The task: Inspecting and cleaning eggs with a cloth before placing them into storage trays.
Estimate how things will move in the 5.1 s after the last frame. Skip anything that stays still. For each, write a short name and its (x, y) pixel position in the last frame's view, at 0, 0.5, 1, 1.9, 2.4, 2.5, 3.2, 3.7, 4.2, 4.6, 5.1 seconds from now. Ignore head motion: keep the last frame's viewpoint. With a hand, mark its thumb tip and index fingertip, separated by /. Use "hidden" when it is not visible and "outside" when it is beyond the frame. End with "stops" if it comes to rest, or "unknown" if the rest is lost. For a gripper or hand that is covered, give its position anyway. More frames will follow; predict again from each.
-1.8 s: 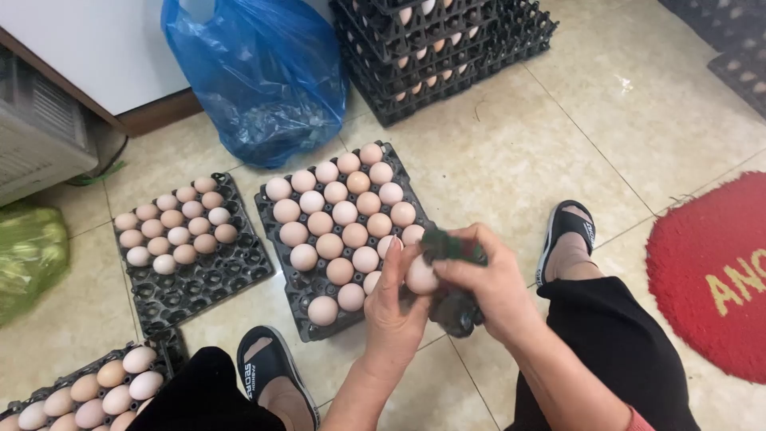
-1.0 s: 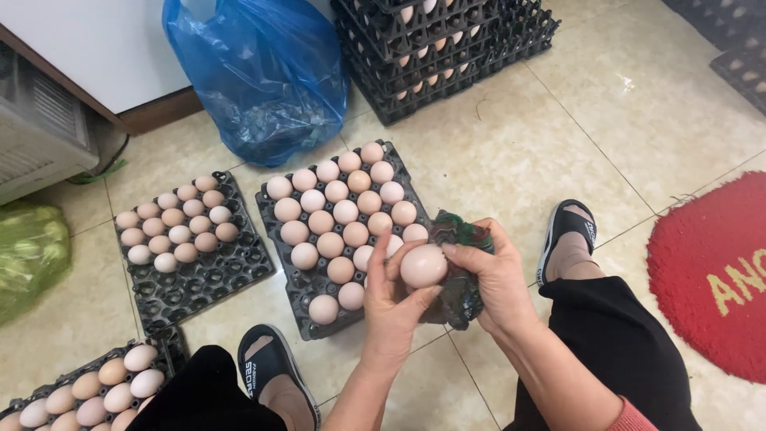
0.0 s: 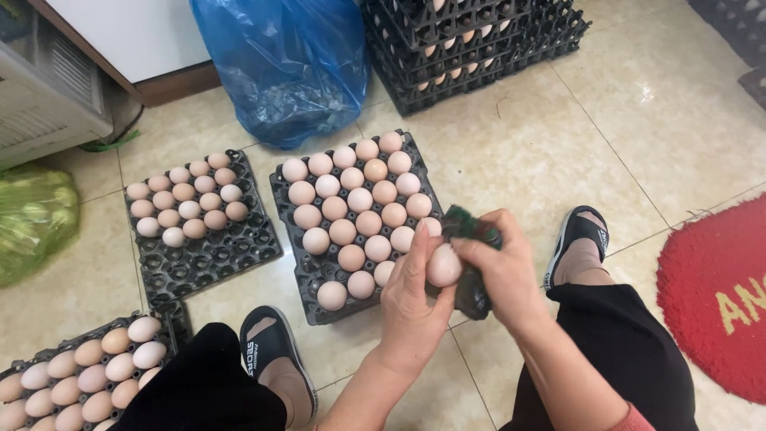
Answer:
dark green patterned cloth: (470, 257) (475, 254) (499, 254) (527, 254) (533, 256) (531, 255) (528, 255) (523, 257) (519, 259) (466, 274) (445, 266)
pinkish egg: (443, 265) (440, 264) (441, 262) (316, 258) (335, 260) (333, 261) hidden hidden (327, 270) stops
light brown egg: (351, 257) (351, 257) (351, 257) (351, 257) (351, 257) (351, 257) (365, 253) (384, 238) (393, 245) (434, 261) (421, 268)
left hand: (454, 283)/(424, 224) (455, 288)/(401, 217) (456, 292)/(394, 219) (317, 263)/(310, 245) (338, 280)/(324, 247) (335, 277)/(324, 250) (366, 263)/(352, 252) (376, 263)/(361, 224) (398, 270)/(361, 211) (435, 293)/(382, 222) (432, 297)/(386, 229)
right hand: (463, 244)/(472, 236) (463, 242)/(481, 233) (500, 230)/(512, 219) (531, 237)/(550, 220) (537, 237)/(556, 222) (536, 237)/(554, 220) (532, 235)/(547, 220) (531, 235)/(547, 217) (526, 237)/(541, 221) (462, 269)/(465, 234) (433, 274)/(450, 255)

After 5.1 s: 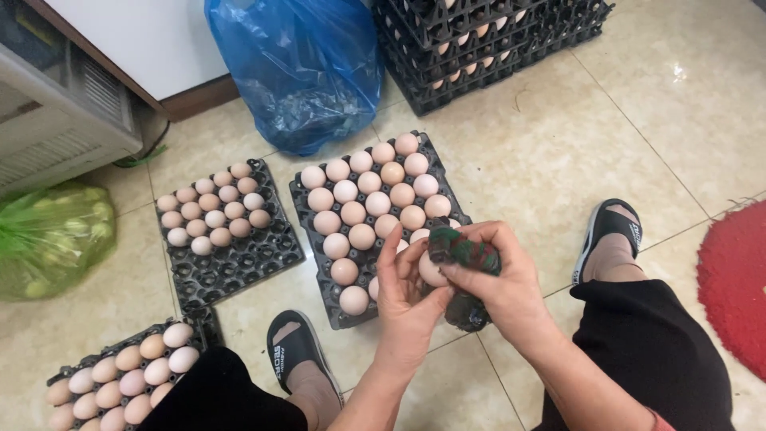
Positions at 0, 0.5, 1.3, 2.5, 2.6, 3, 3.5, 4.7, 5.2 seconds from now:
dark green patterned cloth: (462, 263) (478, 258) (474, 256) (477, 255) (487, 255) (543, 252) (529, 251) (581, 241) (555, 247)
light brown egg: (433, 268) (444, 266) (443, 268) (449, 272) (448, 268) (420, 255) (418, 256) hidden hidden
pale egg: (395, 249) (395, 249) (395, 249) (395, 249) (395, 249) (395, 249) (395, 249) (400, 250) (444, 257)
left hand: (450, 296)/(400, 229) (456, 297)/(404, 228) (455, 295)/(409, 235) (460, 297)/(416, 239) (462, 299)/(408, 234) (397, 247)/(436, 243) (388, 244)/(432, 248) (402, 262)/(405, 245) (414, 262)/(418, 231)
right hand: (450, 272)/(467, 252) (471, 245)/(486, 232) (466, 246)/(479, 235) (467, 246)/(479, 236) (483, 240)/(491, 225) (554, 230)/(575, 211) (540, 232)/(556, 215) (591, 226)/(606, 203) (566, 227)/(582, 198)

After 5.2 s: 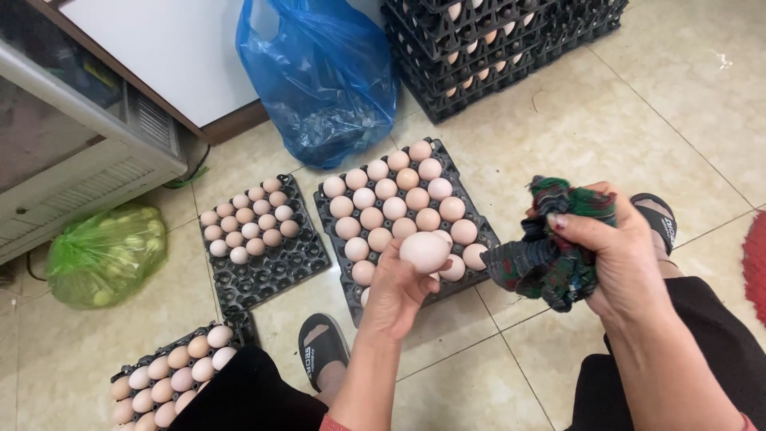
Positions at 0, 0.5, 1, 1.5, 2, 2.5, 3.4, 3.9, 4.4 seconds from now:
dark green patterned cloth: (552, 244) (522, 263) (515, 265) (509, 268) (466, 272) (481, 267) (555, 244) (559, 249) (560, 249)
pale egg: (424, 251) (444, 259) (424, 259) (403, 254) (426, 270) (435, 273) (393, 254) hidden hidden
left hand: (415, 261)/(422, 233) (454, 279)/(436, 232) (448, 282)/(412, 222) (436, 276)/(390, 216) (469, 283)/(438, 245) (470, 300)/(440, 255) (406, 262)/(396, 242) (427, 250)/(419, 241) (433, 255)/(441, 235)
right hand: (561, 224)/(577, 196) (507, 240)/(526, 219) (519, 245)/(528, 222) (517, 246)/(527, 222) (442, 279)/(458, 250) (473, 275)/(480, 251) (567, 222)/(587, 207) (565, 230)/(588, 211) (568, 229)/(589, 208)

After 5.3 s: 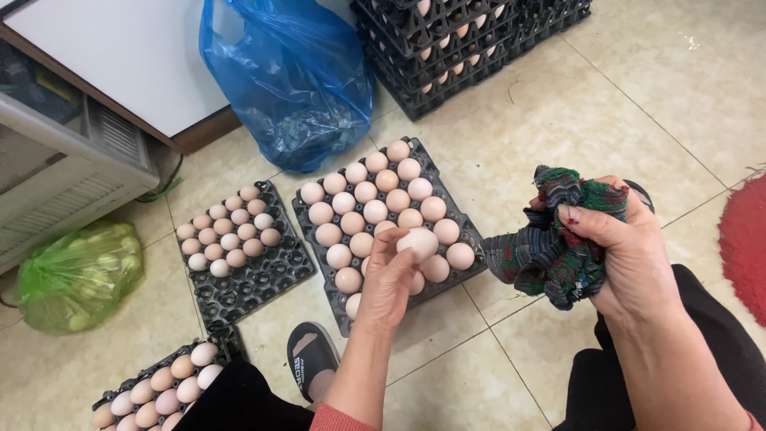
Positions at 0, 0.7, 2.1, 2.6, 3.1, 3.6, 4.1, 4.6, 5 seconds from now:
dark green patterned cloth: (558, 239) (548, 244) (599, 227) (633, 227) (636, 230) (623, 229) (616, 228) (609, 225) (641, 223)
pinkish egg: (446, 231) (446, 231) (446, 231) (446, 231) (443, 232) (431, 218) (443, 231) stops
left hand: (411, 256)/(403, 227) (429, 274)/(413, 237) (406, 244)/(412, 231) (443, 247)/(447, 232) (440, 233)/(437, 226) (416, 201)/(422, 219) (459, 236)/(434, 230) (468, 267)/(452, 244) (456, 251)/(444, 238)
right hand: (571, 218)/(582, 190) (560, 223)/(573, 195) (618, 212)/(651, 187) (651, 217)/(685, 191) (646, 215)/(685, 190) (645, 218)/(681, 189) (639, 214)/(674, 190) (630, 211)/(661, 184) (665, 210)/(704, 182)

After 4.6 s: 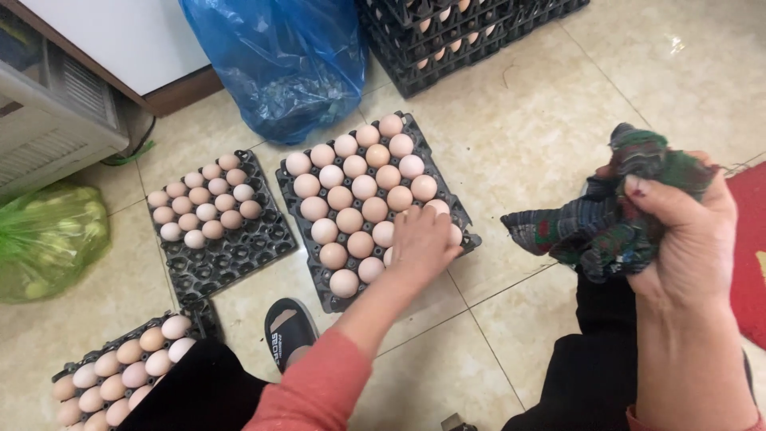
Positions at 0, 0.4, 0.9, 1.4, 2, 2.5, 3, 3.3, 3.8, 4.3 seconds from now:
dark green patterned cloth: (612, 208) (646, 207) (635, 208) (632, 209) (637, 206) (619, 208) (600, 214) (605, 206) (597, 207) (588, 210)
pale egg: (427, 250) (427, 250) hidden hidden (426, 242) (414, 239) (423, 247) stops
pale egg: (390, 257) (390, 257) (390, 257) (390, 257) hidden hidden hidden (393, 256) (391, 247) (386, 241)
left hand: (458, 248)/(443, 225) (448, 231)/(436, 217) (421, 212)/(449, 223) (447, 243)/(453, 228) (428, 257)/(416, 234) (406, 243)/(399, 223) (422, 258)/(424, 235) (403, 271)/(392, 238) (401, 259)/(382, 239) (374, 246)/(369, 226)
right hand: (635, 194)/(670, 167) (673, 194)/(715, 167) (661, 195)/(702, 165) (656, 196)/(695, 172) (658, 191)/(697, 167) (641, 195)/(676, 170) (620, 200)/(653, 174) (629, 197)/(664, 163) (620, 196)/(654, 159) (609, 198)/(643, 174)

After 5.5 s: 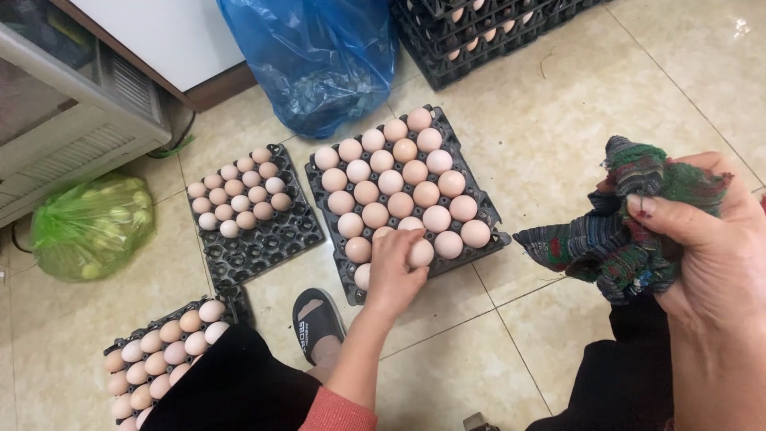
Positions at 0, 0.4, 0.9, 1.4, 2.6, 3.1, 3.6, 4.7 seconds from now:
dark green patterned cloth: (622, 221) (628, 219) (617, 219) (606, 218) (598, 214) (589, 214) (584, 213) (461, 264)
pinkish egg: hidden (398, 263) (391, 258) (385, 238) (393, 263) stops
pale egg: (363, 277) hidden hidden hidden (370, 272) (355, 255) (366, 255) (429, 270)
left hand: (421, 270)/(423, 233) (414, 280)/(397, 234) (400, 278)/(384, 250) (395, 254)/(389, 243) (384, 278)/(360, 264) (351, 274)/(341, 240) (368, 275)/(353, 242) (439, 300)/(413, 262)
right hand: (638, 212)/(671, 182) (643, 211)/(679, 180) (631, 207)/(662, 175) (626, 217)/(654, 184) (612, 200)/(641, 167) (607, 202)/(627, 160) (608, 199)/(624, 157) (455, 251)/(463, 235)

